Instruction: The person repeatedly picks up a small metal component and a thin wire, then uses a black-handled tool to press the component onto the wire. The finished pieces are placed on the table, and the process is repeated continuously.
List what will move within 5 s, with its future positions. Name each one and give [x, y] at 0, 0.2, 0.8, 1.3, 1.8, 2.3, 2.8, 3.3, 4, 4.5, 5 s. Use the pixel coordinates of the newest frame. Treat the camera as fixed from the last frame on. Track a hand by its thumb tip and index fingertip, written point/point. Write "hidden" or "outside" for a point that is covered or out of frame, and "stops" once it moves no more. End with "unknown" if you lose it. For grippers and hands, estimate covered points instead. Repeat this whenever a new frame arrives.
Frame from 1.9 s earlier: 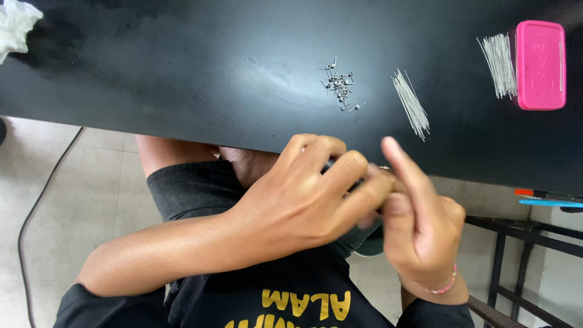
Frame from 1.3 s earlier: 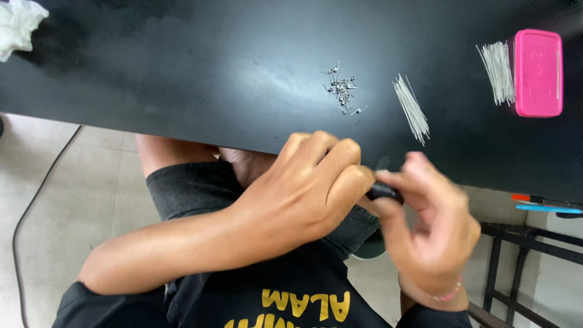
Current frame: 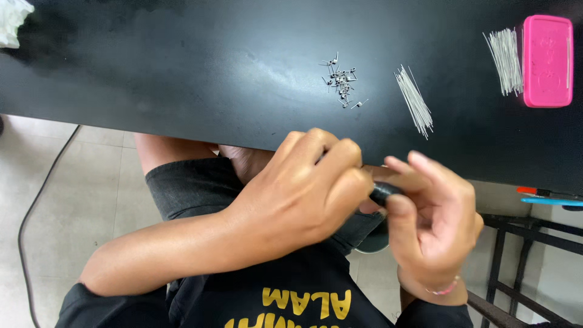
black-handled tool with thin metal shaft: [322, 157] [327, 165] [327, 180] [331, 153] [334, 87] [353, 134] [372, 226] [375, 223] [360, 186] [353, 184] [335, 159]
short black winding tool: [385, 193] [390, 208] [402, 205] [425, 136] [436, 131] hidden hidden hidden [419, 194] [403, 194] [398, 189]
thin silver wire: hidden hidden [388, 204] [347, 153] hidden hidden hidden hidden hidden hidden hidden
thin silver wire: hidden hidden hidden hidden hidden [398, 163] [403, 232] [402, 234] [403, 156] [376, 165] [382, 212]
left hand: [374, 185]/[351, 186] [357, 168]/[350, 193] [387, 218]/[388, 209] [345, 177]/[336, 153] [346, 106]/[329, 92] [363, 155]/[377, 124] [364, 212]/[362, 208] [377, 231]/[409, 229] [374, 197]/[393, 182] [375, 200]/[394, 176] [370, 165]/[371, 167]
right hand: [382, 199]/[412, 162] [419, 185]/[404, 144] [435, 172]/[366, 143] [431, 145]/[422, 128] [437, 104]/[429, 113] [423, 197]/[430, 186] [429, 242]/[423, 232] [413, 240]/[412, 230] [432, 201]/[428, 185] [390, 198]/[411, 171] [435, 236]/[381, 152]

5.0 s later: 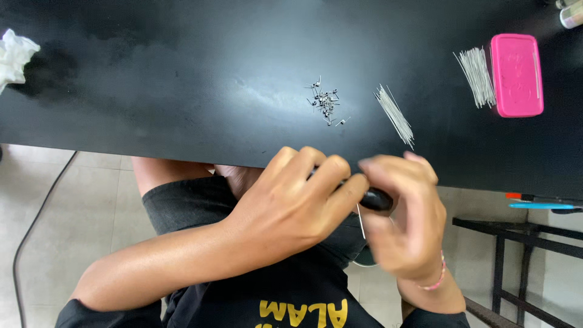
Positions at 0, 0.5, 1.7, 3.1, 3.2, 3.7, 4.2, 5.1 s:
black-handled tool with thin metal shaft: [316, 173] hidden hidden [313, 179] [315, 180] [312, 177] [310, 175] [308, 189]
short black winding tool: [375, 199] [364, 200] [368, 206] [373, 216] [374, 222] [371, 216] [366, 207] [383, 215]
thin silver wire: [361, 220] [379, 174] hidden hidden hidden hidden hidden [366, 211]
left hand: [347, 177]/[350, 179] [343, 185]/[353, 181] [337, 187]/[341, 190] [345, 189]/[333, 208] [342, 185]/[346, 204] [354, 192]/[338, 209] [353, 195]/[329, 201] [358, 236]/[367, 218]
right hand: [404, 239]/[361, 165] [360, 205]/[366, 206] [357, 213]/[370, 212] [393, 189]/[384, 154] [392, 196]/[376, 165] [386, 210]/[340, 177] [377, 198]/[392, 165] [410, 188]/[357, 156]

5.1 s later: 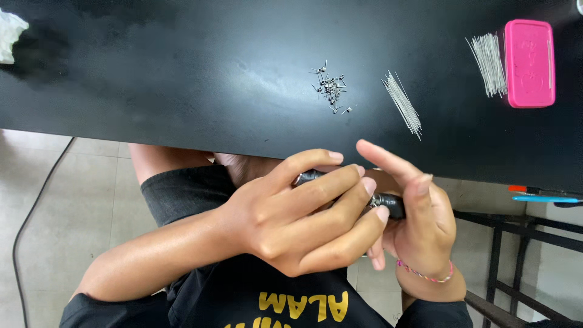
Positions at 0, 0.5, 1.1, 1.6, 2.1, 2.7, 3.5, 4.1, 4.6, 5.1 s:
black-handled tool with thin metal shaft: [313, 179] [318, 143] [338, 91] [350, 178] [358, 224] [351, 184] [352, 191] [331, 171] [339, 173] [328, 171]
short black winding tool: [390, 206] [402, 179] [414, 153] hidden hidden hidden [390, 195] [390, 202] [378, 197] [381, 216]
thin silver wire: [373, 202] [334, 142] hidden hidden hidden hidden hidden hidden hidden hidden
thin silver wire: hidden hidden hidden hidden [388, 229] [385, 167] [379, 150] [366, 233] hidden hidden
left hand: [367, 229]/[376, 210] [332, 168]/[318, 147] [353, 122]/[353, 85] [344, 176]/[335, 170] [351, 206]/[347, 201] [355, 203]/[382, 190] [365, 202]/[381, 186] [364, 177]/[361, 183] [352, 178]/[368, 174] [382, 190]/[352, 193]
right hand: [421, 178]/[363, 144] [418, 126]/[402, 116] [408, 119]/[404, 137] [426, 188]/[426, 194] [411, 238]/[407, 230] [420, 167]/[418, 188] [381, 206]/[413, 189] [418, 204]/[359, 190] [364, 202]/[387, 187] [399, 185]/[370, 174]

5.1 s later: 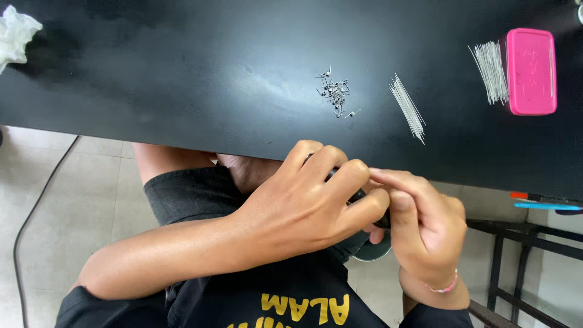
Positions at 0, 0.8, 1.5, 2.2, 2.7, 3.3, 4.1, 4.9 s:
black-handled tool with thin metal shaft: [332, 173] [329, 174] [328, 174] [325, 170] [326, 171] [319, 161] [319, 174] [322, 92]
short black winding tool: [383, 219] [379, 197] [378, 215] [381, 209] [375, 216] [373, 197] [390, 207] [426, 133]
thin silver wire: hidden [382, 166] hidden hidden hidden hidden [372, 200] hidden
left hand: [384, 193]/[355, 196] [353, 178]/[356, 180] [372, 188]/[362, 188] [356, 177]/[341, 200] [366, 185]/[363, 183] [364, 187]/[340, 192] [376, 214]/[376, 199] [331, 124]/[313, 79]
right hand: [401, 188]/[373, 177] [365, 203]/[384, 195] [390, 201]/[367, 153] [408, 184]/[400, 144] [385, 200]/[374, 154] [371, 197]/[399, 161] [415, 173]/[355, 151] [409, 119]/[420, 113]

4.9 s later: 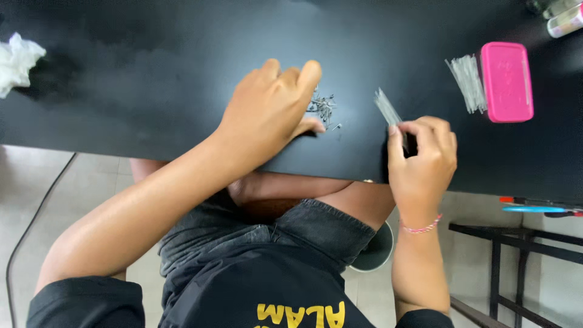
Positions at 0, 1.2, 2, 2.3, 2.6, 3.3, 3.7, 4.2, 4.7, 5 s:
black-handled tool with thin metal shaft: [309, 107] [338, 222] [336, 187] [338, 196] [333, 193] [324, 182] [327, 187] [320, 183] [313, 178] [326, 189]
short black winding tool: [407, 142] hidden [386, 183] [396, 203] [390, 201] [370, 207] [368, 203] [364, 209] [373, 208] [367, 210]
thin silver wire: hidden [373, 230] [376, 162] [374, 166] [365, 163] [342, 242] [372, 185] [369, 190] [367, 194] [366, 197]
left hand: [319, 136]/[299, 95] [329, 207]/[329, 201] [341, 204]/[369, 192] [350, 205]/[365, 187] [340, 199]/[352, 188] [355, 190]/[361, 179] [357, 192]/[353, 180] [338, 189]/[326, 203] [343, 183]/[345, 187] [342, 187]/[354, 187]
right hand: [391, 130]/[400, 124] [401, 236]/[397, 228] [409, 173]/[407, 197] [391, 212]/[403, 191] [390, 209]/[393, 192] [370, 170]/[376, 221] [371, 207]/[375, 197] [390, 184]/[381, 158] [364, 205]/[361, 172] [367, 218]/[365, 176]

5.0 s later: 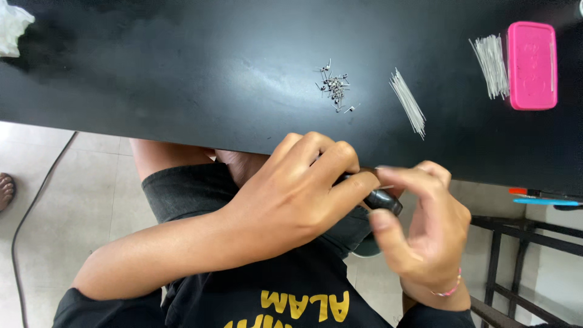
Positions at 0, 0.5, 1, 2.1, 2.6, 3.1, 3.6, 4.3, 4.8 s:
black-handled tool with thin metal shaft: [341, 178] [326, 163] [324, 162] [325, 166] [323, 166] [323, 165] [325, 169] [327, 173] [321, 86]
short black winding tool: [383, 201] [392, 197] [384, 200] [383, 210] [383, 209] [381, 204] [384, 206] [414, 156] [429, 131]
thin silver wire: [383, 188] [376, 169] hidden hidden hidden hidden hidden [349, 176] hidden
left hand: [359, 176]/[372, 176] [359, 175]/[344, 197] [355, 171]/[358, 178] [355, 170]/[346, 193] [355, 179]/[346, 200] [375, 187]/[342, 191] [378, 187]/[387, 165] [345, 184]/[347, 152] [342, 105]/[311, 81]
right hand: [384, 210]/[381, 164] [393, 197]/[379, 157] [367, 203]/[383, 198] [404, 181]/[388, 154] [399, 208]/[361, 157] [402, 190]/[414, 153] [396, 190]/[389, 144] [440, 174]/[461, 164] [425, 109]/[424, 116]

